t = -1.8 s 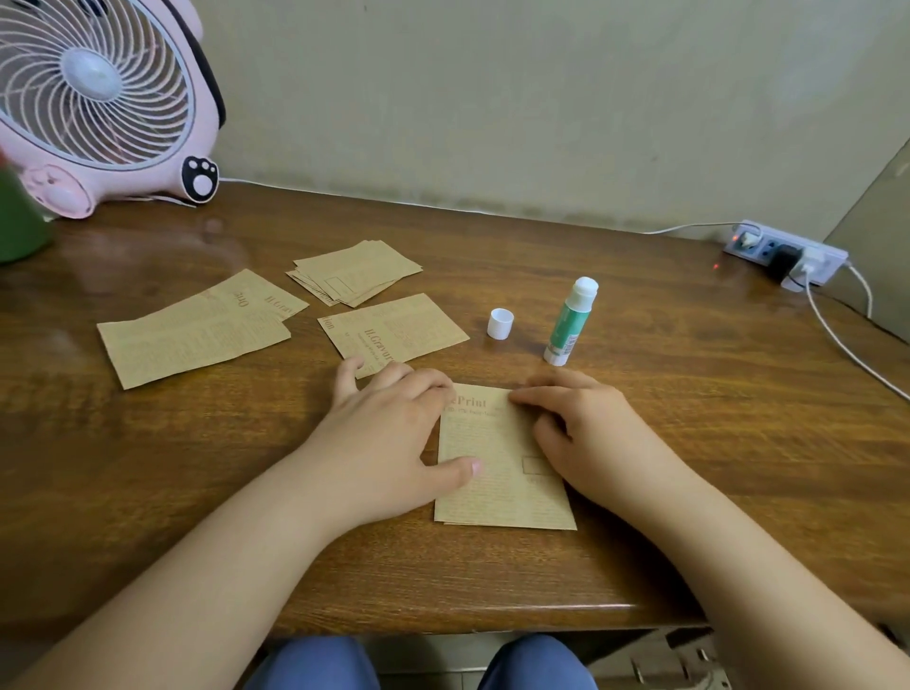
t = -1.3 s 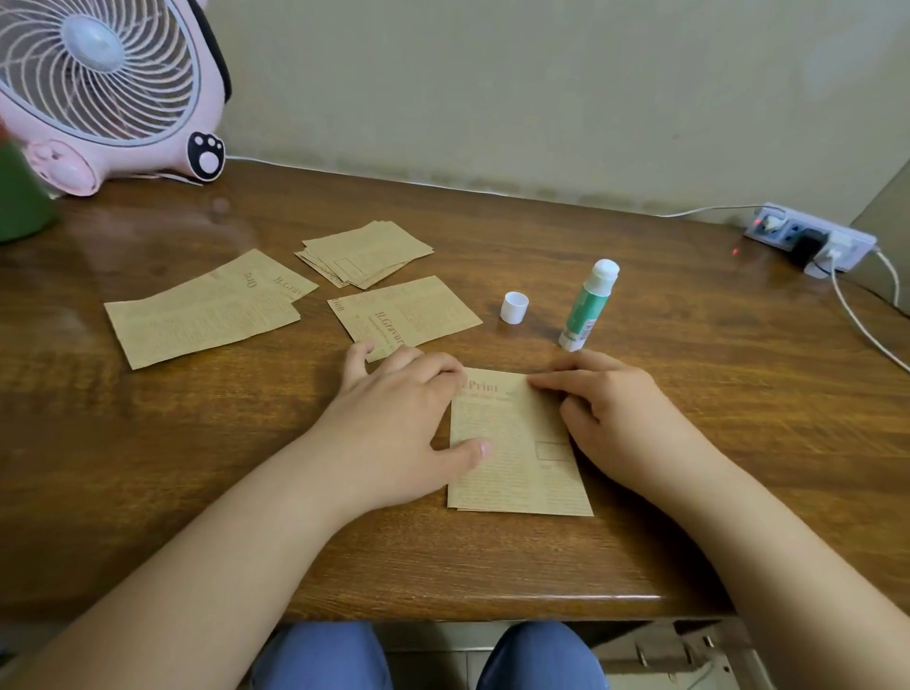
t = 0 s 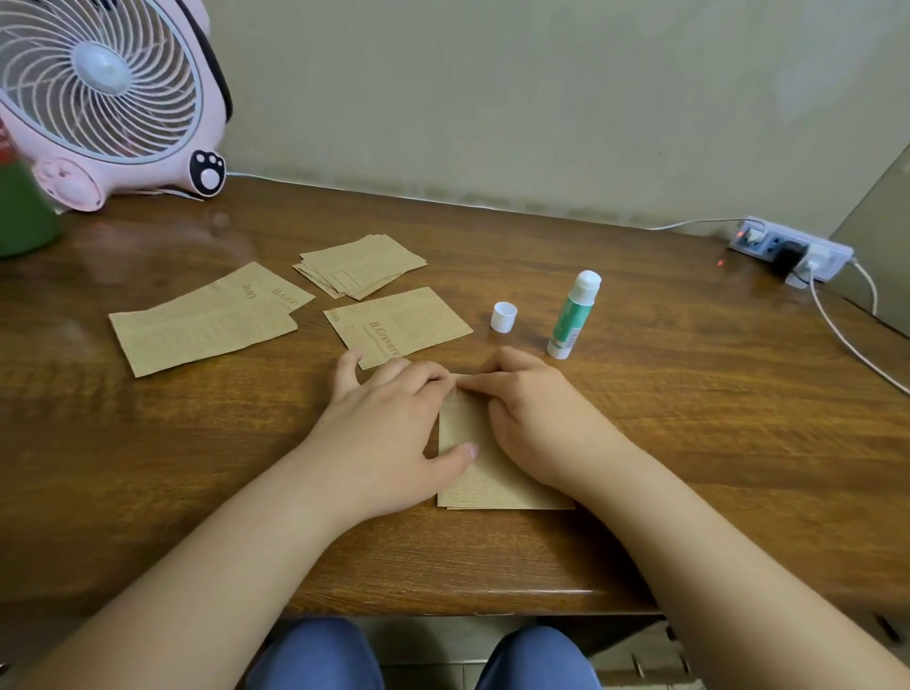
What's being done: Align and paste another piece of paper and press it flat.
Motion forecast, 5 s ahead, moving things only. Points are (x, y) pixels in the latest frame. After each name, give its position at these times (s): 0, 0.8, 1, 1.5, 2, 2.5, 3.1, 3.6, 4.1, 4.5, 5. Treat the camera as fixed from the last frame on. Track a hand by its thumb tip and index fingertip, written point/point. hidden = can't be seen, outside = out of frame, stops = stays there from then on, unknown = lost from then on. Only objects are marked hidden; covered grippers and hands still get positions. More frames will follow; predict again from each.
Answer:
brown printed paper (two sheets glued together): (492, 441) (479, 420) (480, 429) (496, 426) (495, 428) (496, 428) (497, 425) (489, 444) (497, 457) stops
left hand: (484, 434)/(461, 368) (503, 461)/(460, 438) (488, 436)/(472, 411) (451, 446)/(419, 429) (448, 445)/(414, 429) (446, 445)/(412, 427) (443, 446)/(410, 432) (497, 513)/(423, 521) (497, 469)/(463, 373) stops
right hand: (499, 392)/(451, 372) (503, 409)/(458, 383) (500, 408)/(451, 396) (524, 393)/(482, 370) (519, 384)/(477, 364) (531, 390)/(483, 371) (568, 388)/(526, 361) (514, 427)/(495, 377) (476, 428)/(434, 366) (490, 416)/(464, 397) (481, 415)/(457, 401)

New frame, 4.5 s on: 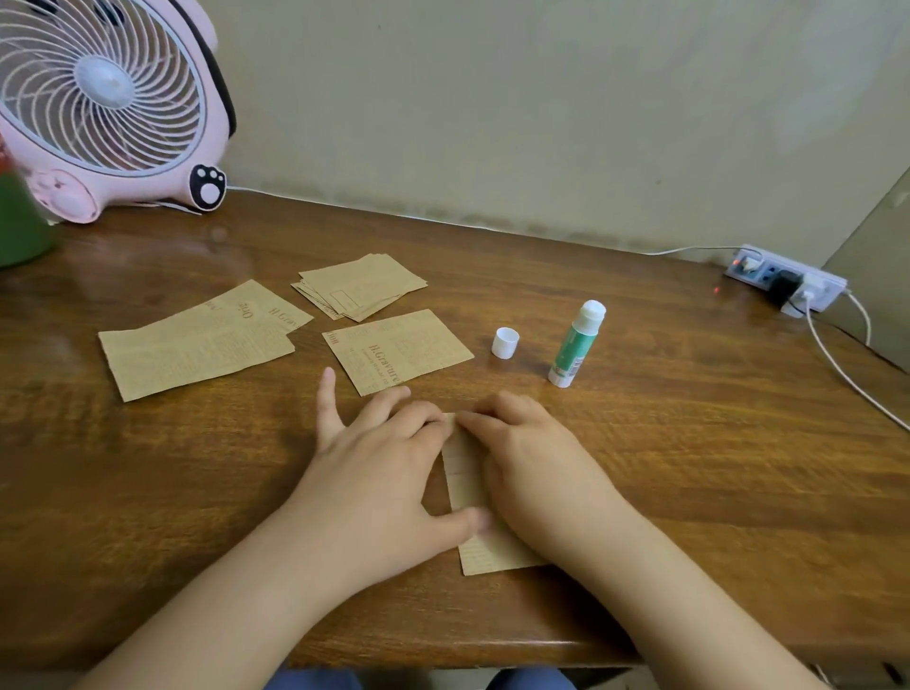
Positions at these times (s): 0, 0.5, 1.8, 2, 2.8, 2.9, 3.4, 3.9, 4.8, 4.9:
brown printed paper (two sheets glued together): (500, 491) (500, 492) (511, 440) (502, 441) (501, 442) (503, 443) (502, 444) (510, 436) (492, 467) (467, 468)
left hand: (502, 504)/(462, 402) (497, 507)/(464, 403) (470, 481)/(429, 467) (453, 473)/(425, 467) (438, 479)/(427, 463) (436, 478)/(426, 463) (427, 456)/(435, 450) (356, 374)/(368, 330) (452, 492)/(443, 418) (452, 497)/(442, 420)
right hand: (494, 449)/(466, 426) (484, 449)/(459, 430) (477, 449)/(441, 405) (527, 449)/(492, 404) (503, 442)/(460, 404) (560, 429)/(515, 393) (617, 461)/(562, 419) (544, 407)/(541, 394) (521, 432)/(486, 413) (468, 452)/(438, 428)

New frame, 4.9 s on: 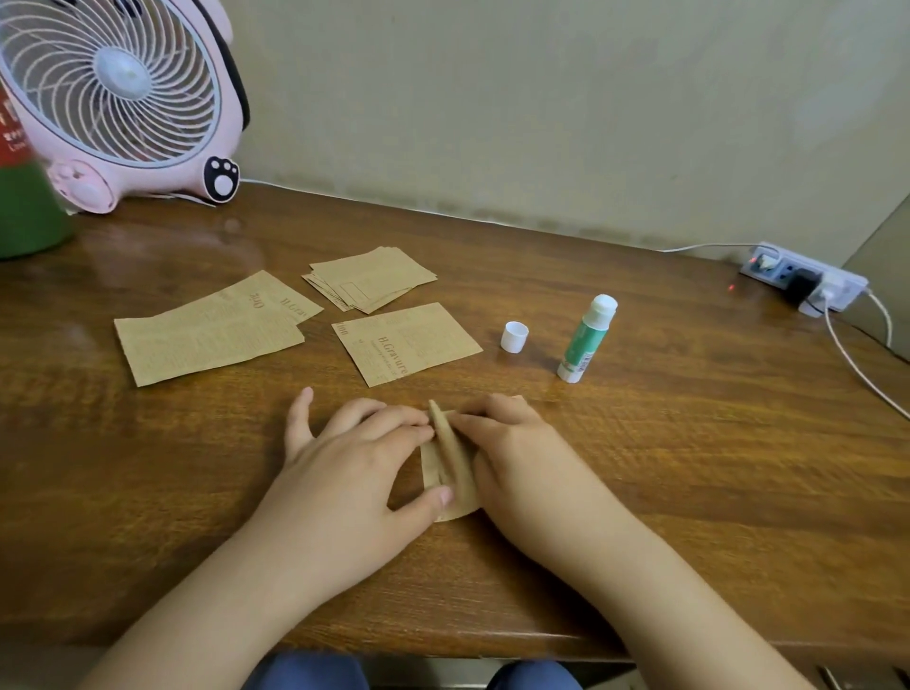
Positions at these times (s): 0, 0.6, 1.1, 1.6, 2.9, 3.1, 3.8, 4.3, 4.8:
brown printed paper (two sheets glued together): (473, 460) (493, 457) (493, 459) (467, 428) (530, 474) (533, 475) (480, 442) (478, 446) (484, 449)
left hand: (458, 487)/(450, 412) (455, 491)/(447, 416) (455, 490)/(443, 427) (444, 490)/(429, 490) (501, 491)/(488, 398) (504, 494)/(488, 402) (530, 512)/(476, 521) (454, 475)/(428, 450) (435, 470)/(438, 414)
right hand: (475, 443)/(446, 420) (490, 441)/(449, 412) (506, 430)/(467, 393) (555, 461)/(506, 416) (564, 421)/(520, 402) (537, 419)/(500, 413) (525, 439)/(480, 382) (505, 422)/(469, 377) (586, 411)/(563, 369)

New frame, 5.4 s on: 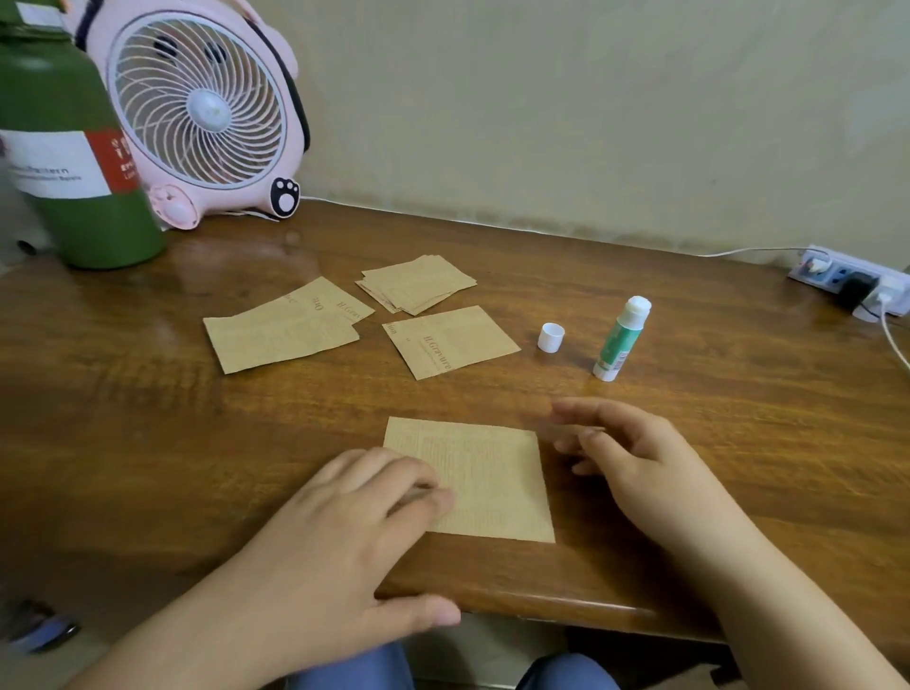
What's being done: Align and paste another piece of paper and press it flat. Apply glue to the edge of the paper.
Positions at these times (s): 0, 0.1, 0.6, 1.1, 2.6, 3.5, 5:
brown printed paper (two sheets glued together): (465, 475) (443, 502) (292, 344) (273, 357) stops
brown printed paper sheet: (451, 340) (451, 340) (451, 340) (437, 347) (501, 432) (493, 433) (490, 431)
green and white glue stick: (621, 339) (621, 339) (621, 339) (621, 339) (647, 326) (579, 376) (604, 402)
left hand: (460, 592)/(452, 506) (424, 618)/(430, 532) (262, 317)/(257, 290) (341, 320)/(351, 299) (554, 397)/(544, 391) (529, 425)/(532, 377) (528, 426)/(522, 370)
right hand: (583, 421)/(548, 397) (582, 417)/(548, 393) (466, 392)/(457, 351) (395, 363)/(428, 351) (625, 326)/(621, 306) (553, 392)/(569, 392) (578, 430)/(568, 409)

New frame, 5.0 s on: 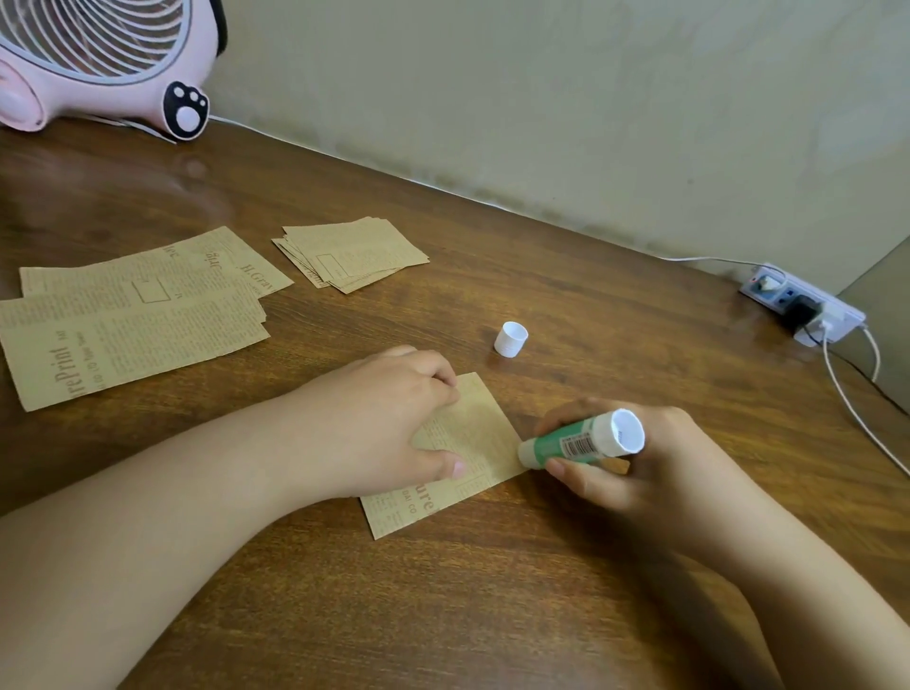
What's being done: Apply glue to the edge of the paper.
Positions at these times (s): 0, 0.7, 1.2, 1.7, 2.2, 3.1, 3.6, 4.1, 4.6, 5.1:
brown printed paper sheet: (431, 451) (490, 445) (488, 446) (478, 441) (474, 440) (483, 448) (481, 446) (482, 449) (481, 452) (485, 489)
green and white glue stick: (580, 440) (578, 381) (525, 352) (544, 369) (587, 470) (589, 391) (606, 437) (580, 400) (653, 476) (612, 418)
left hand: (480, 454)/(477, 377) (527, 462)/(494, 382) (503, 460)/(494, 383) (515, 484)/(492, 395) (518, 486)/(492, 394) (551, 465)/(506, 419) (550, 465)/(533, 383) (548, 470)/(528, 388) (531, 437)/(519, 392) (555, 444)/(466, 417)
right hand: (543, 471)/(535, 447) (544, 388)/(549, 391) (499, 369)/(502, 356) (518, 390)/(509, 381) (555, 494)/(536, 459) (558, 410)/(556, 404) (575, 463)/(560, 442) (552, 421)/(553, 413) (600, 502)/(598, 472) (567, 436)/(577, 432)

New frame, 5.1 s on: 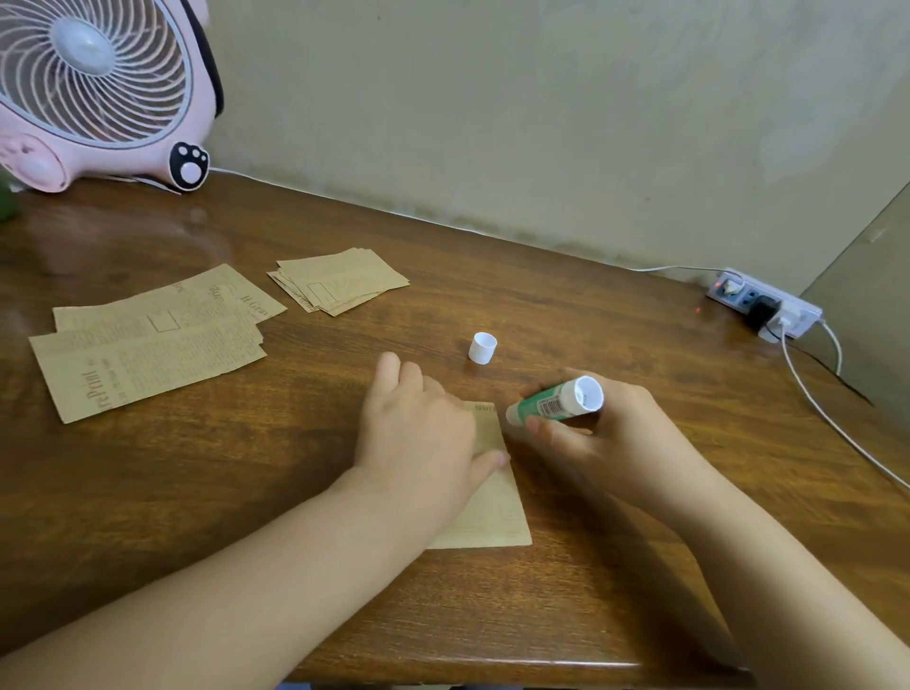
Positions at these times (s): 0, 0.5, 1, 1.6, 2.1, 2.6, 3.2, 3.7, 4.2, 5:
green and white glue stick: (555, 403) (516, 401) (527, 410) (570, 527) (569, 423) (536, 435) (524, 423) (546, 444) (504, 413) (552, 436)
left hand: (516, 432)/(440, 416) (500, 494)/(486, 416) (499, 494)/(487, 417) (507, 499)/(485, 421) (505, 458)/(452, 435) (505, 461)/(496, 440) (487, 444)/(496, 434) (474, 458)/(485, 430) (472, 456)/(476, 432) (457, 455)/(461, 435)
right hand: (522, 423)/(526, 417) (495, 418)/(493, 408) (506, 433)/(494, 421) (539, 558)/(517, 516) (539, 448)/(530, 434) (514, 457)/(500, 439) (504, 446)/(495, 433) (523, 477)/(503, 444) (485, 437)/(478, 430) (525, 467)/(505, 435)

